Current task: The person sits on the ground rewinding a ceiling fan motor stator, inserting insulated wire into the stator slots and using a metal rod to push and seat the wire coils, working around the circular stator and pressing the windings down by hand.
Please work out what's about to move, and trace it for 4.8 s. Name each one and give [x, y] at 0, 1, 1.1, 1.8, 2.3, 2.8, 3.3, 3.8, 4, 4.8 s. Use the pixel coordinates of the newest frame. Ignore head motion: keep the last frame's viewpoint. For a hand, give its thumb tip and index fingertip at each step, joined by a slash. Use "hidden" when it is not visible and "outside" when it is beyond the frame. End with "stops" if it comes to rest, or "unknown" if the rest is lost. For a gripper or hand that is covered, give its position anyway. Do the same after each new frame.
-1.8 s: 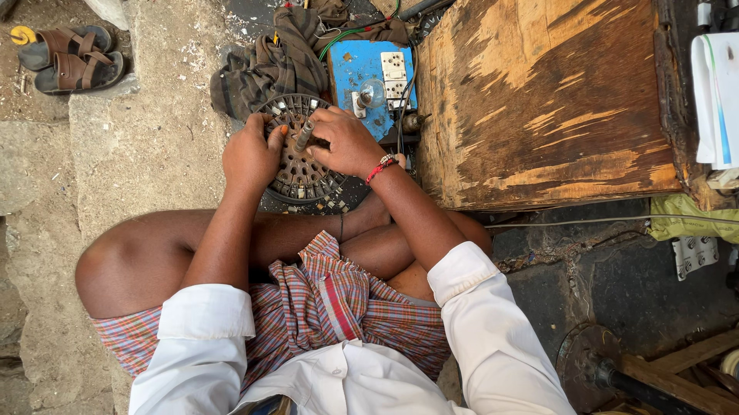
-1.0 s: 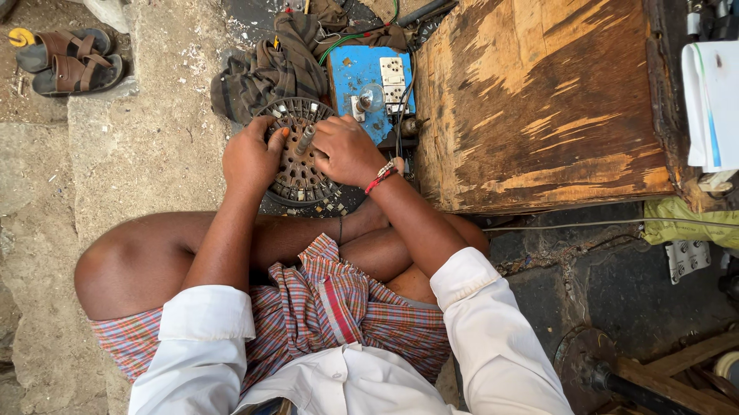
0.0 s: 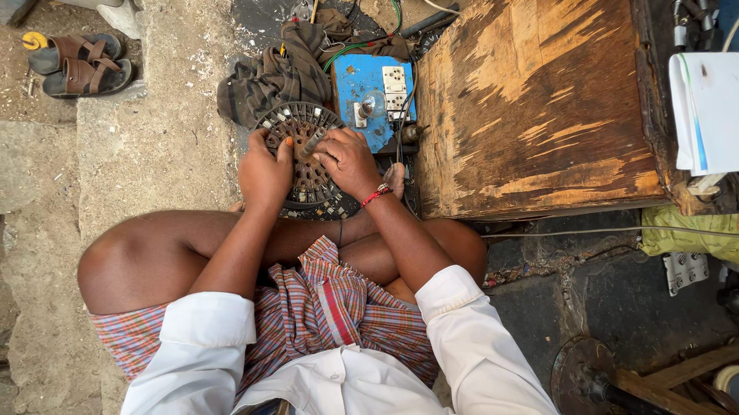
right hand: [316, 156]/[316, 150] [319, 149]/[316, 151] [319, 150]/[315, 152] [314, 163]/[310, 160] [334, 148]/[327, 144] [321, 153]/[320, 148] [314, 156]/[313, 146] stops

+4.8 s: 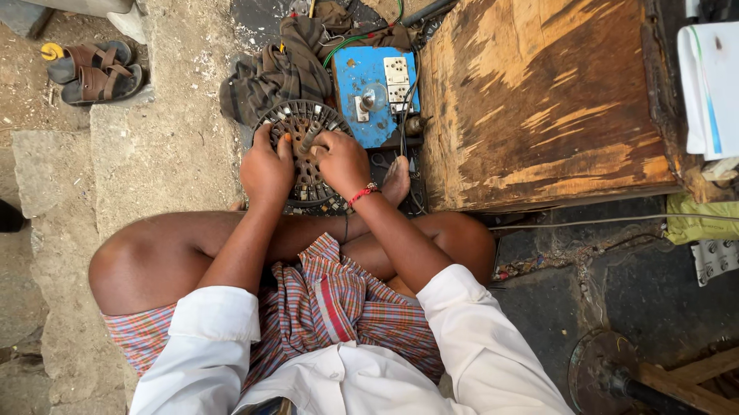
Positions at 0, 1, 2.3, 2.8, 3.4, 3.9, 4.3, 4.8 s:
left hand: [284, 137]/[267, 126] [284, 136]/[267, 124] [292, 141]/[273, 128] [296, 140]/[278, 129] [300, 140]/[281, 128] [304, 139]/[285, 128] stops
right hand: [312, 151]/[314, 148] [315, 143]/[319, 142] [317, 153]/[319, 155] [322, 154]/[325, 153] [325, 157]/[325, 154] [330, 160]/[330, 160] [342, 157]/[340, 153] [335, 161]/[335, 159]

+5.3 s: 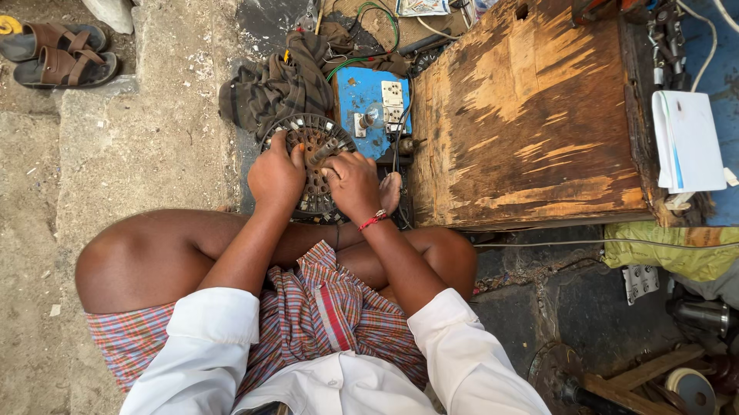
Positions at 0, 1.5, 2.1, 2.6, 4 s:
left hand: [299, 148]/[281, 134] [309, 183]/[306, 142] [312, 180]/[308, 140] [312, 180]/[306, 141] [306, 179]/[300, 141]
right hand: [325, 171]/[326, 169] [323, 166]/[323, 164] [325, 164]/[326, 164] [319, 165]/[318, 163] [315, 164]/[314, 157]

